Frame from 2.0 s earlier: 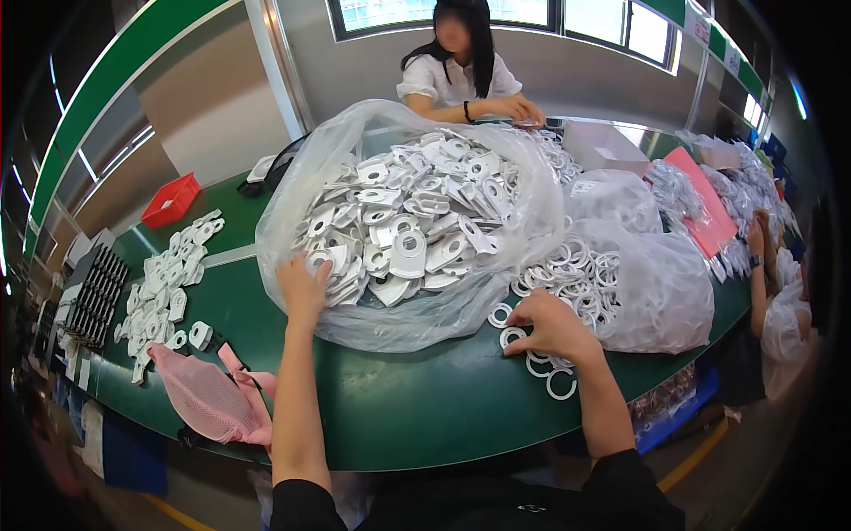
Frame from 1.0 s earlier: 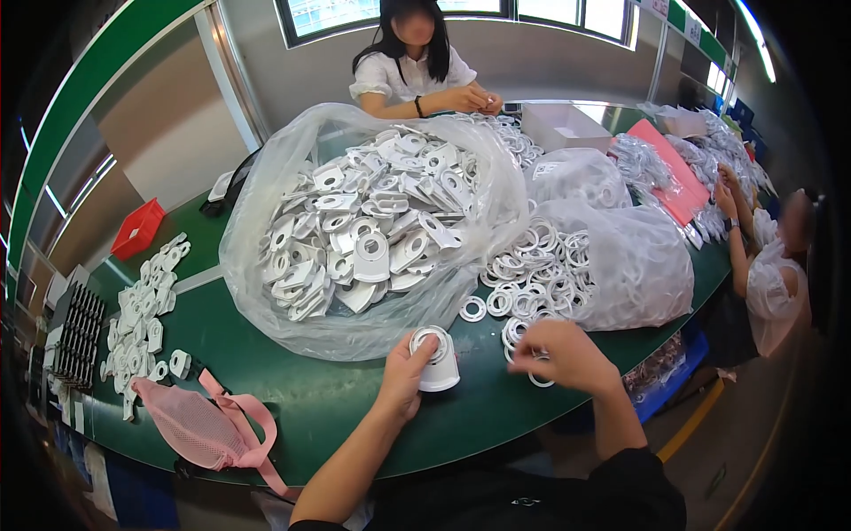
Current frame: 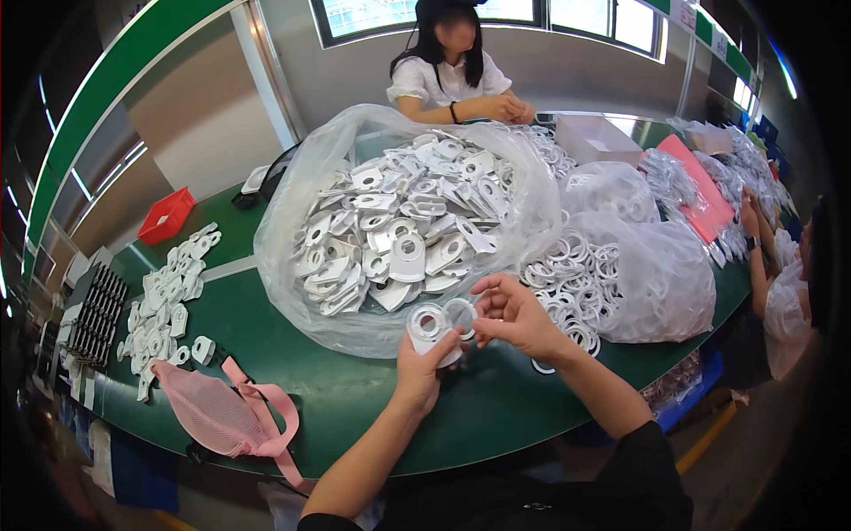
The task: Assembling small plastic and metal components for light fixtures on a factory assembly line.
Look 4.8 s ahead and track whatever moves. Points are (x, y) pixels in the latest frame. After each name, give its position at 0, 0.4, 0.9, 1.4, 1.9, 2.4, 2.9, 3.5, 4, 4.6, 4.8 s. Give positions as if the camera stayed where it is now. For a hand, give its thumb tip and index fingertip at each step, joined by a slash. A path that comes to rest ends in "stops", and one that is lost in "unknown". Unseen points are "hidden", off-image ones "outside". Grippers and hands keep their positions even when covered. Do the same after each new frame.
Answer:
white plastic housing plate: (433, 335) (443, 340) (465, 342) (466, 347) (466, 351) (476, 370) (469, 350) (486, 354) (483, 324) (484, 334) (457, 349)
white plastic ring: (428, 323) (443, 331) (463, 328) (466, 331) (468, 336) (481, 357) (466, 335) (483, 352) (482, 310) (481, 319) (457, 335)
white C-shaped retaining clip: (459, 317) (475, 355) (465, 324) (467, 329) (470, 335) (481, 355) (466, 332) (479, 352) (479, 311) (477, 320) (452, 337)
left hand: (460, 338)/(446, 322) (469, 349)/(448, 324) (474, 364)/(470, 321) (468, 365)/(469, 323) (470, 351)/(468, 326) (470, 349)/(468, 352) (453, 338)/(457, 337) (474, 342)/(478, 351) (488, 343)/(471, 324) (475, 346)/(476, 335) (442, 353)/(443, 351)
right hand: (478, 328)/(474, 298) (480, 339)/(474, 328) (484, 322)/(482, 322) (485, 328)/(484, 330) (486, 318)/(484, 317) (481, 343)/(479, 341) (485, 319)/(473, 322) (488, 336)/(481, 336) (499, 304)/(494, 309) (492, 327)/(488, 310) (489, 330)/(485, 331)

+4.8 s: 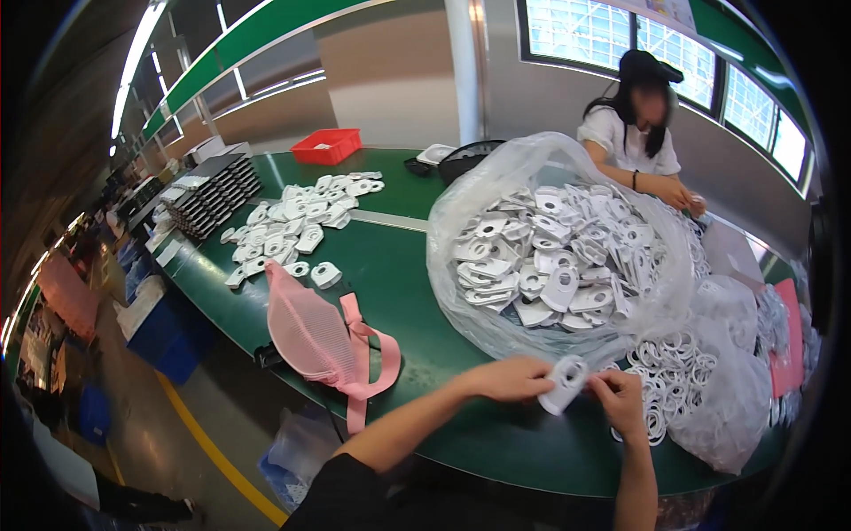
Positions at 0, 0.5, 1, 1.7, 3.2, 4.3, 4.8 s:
white plastic ring: hidden hidden (609, 372) (627, 350) (576, 363) (584, 368) (584, 375)
white C-shaped retaining clip: hidden hidden hidden hidden (692, 361) (596, 365) (585, 374)
left hand: (552, 381)/(550, 380) (403, 224)/(388, 218) (460, 272)/(463, 267) (479, 269)/(480, 267) (573, 369)/(583, 363) (581, 395)/(590, 367) (581, 388)/(590, 373)
right hand: (594, 381)/(589, 380) (593, 378)/(591, 369) (640, 360)/(646, 350) (619, 365)/(635, 355) (689, 367)/(687, 361) (611, 365)/(605, 365) (601, 375)/(600, 375)

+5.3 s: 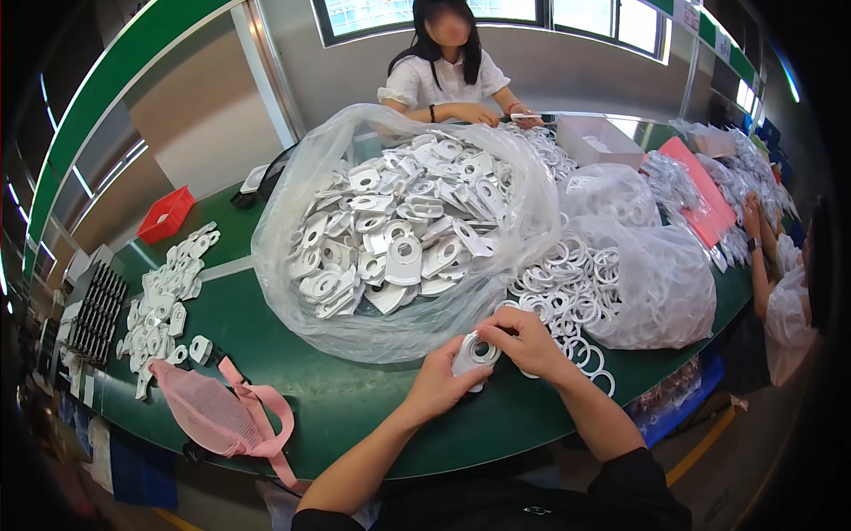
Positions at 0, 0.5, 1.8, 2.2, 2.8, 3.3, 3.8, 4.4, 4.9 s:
white plastic housing plate: (475, 358) (480, 374) (491, 342) (482, 345) hidden hidden hidden hidden hidden
white plastic housing plate: hidden hidden hidden hidden hidden hidden hidden (430, 324) (463, 348)
white plastic ring: (480, 349) (486, 363) (488, 332) (480, 334) hidden hidden hidden hidden hidden
white C-shaped retaining clip: (480, 348) (486, 361) (487, 331) (479, 332) hidden hidden hidden hidden hidden
white C-shaped retaining clip: hidden hidden hidden hidden hidden hidden hidden (578, 351) (547, 341)
left hand: (486, 361)/(484, 347) (479, 346)/(474, 355) (498, 352)/(479, 330) (491, 354)/(475, 330) (216, 278)/(202, 288) (321, 301)/(323, 286) (311, 289)/(306, 289) (401, 302)/(435, 301) (452, 324)/(480, 319)
right hand: (485, 333)/(482, 334) (493, 340)/(493, 342) (495, 320)/(499, 315) (490, 341)/(491, 326) (493, 325)/(488, 320) (493, 327)/(488, 322) (583, 323)/(584, 309) (576, 361)/(578, 352) (513, 328)/(513, 317)

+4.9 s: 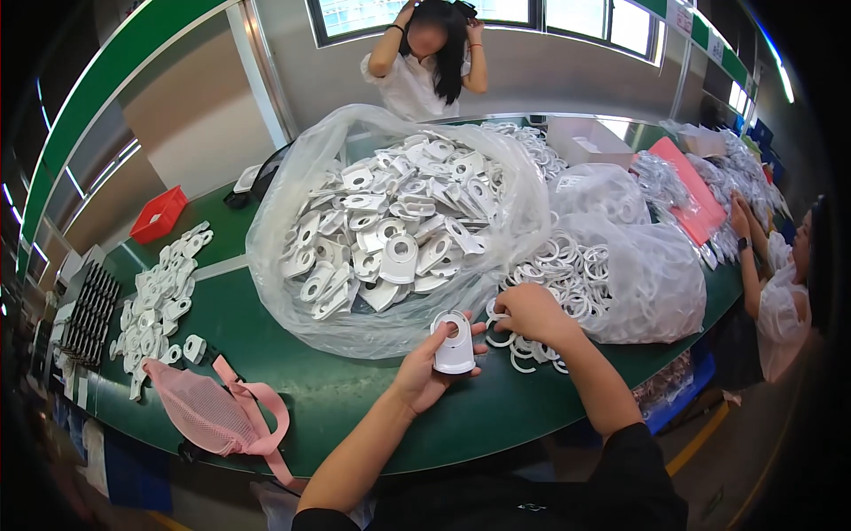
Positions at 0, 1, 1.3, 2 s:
white plastic ring: (496, 309) (451, 326) (455, 323) (468, 335)
white C-shaped retaining clip: (537, 335) (464, 311) (456, 321) (468, 333)
left hand: (443, 321)/(470, 316) (443, 334)/(470, 321) (461, 356)/(466, 317) (470, 349)/(473, 327)
right hand: (502, 324)/(503, 314) (484, 306)/(479, 304) (475, 315)/(474, 314) (472, 316)/(467, 314)

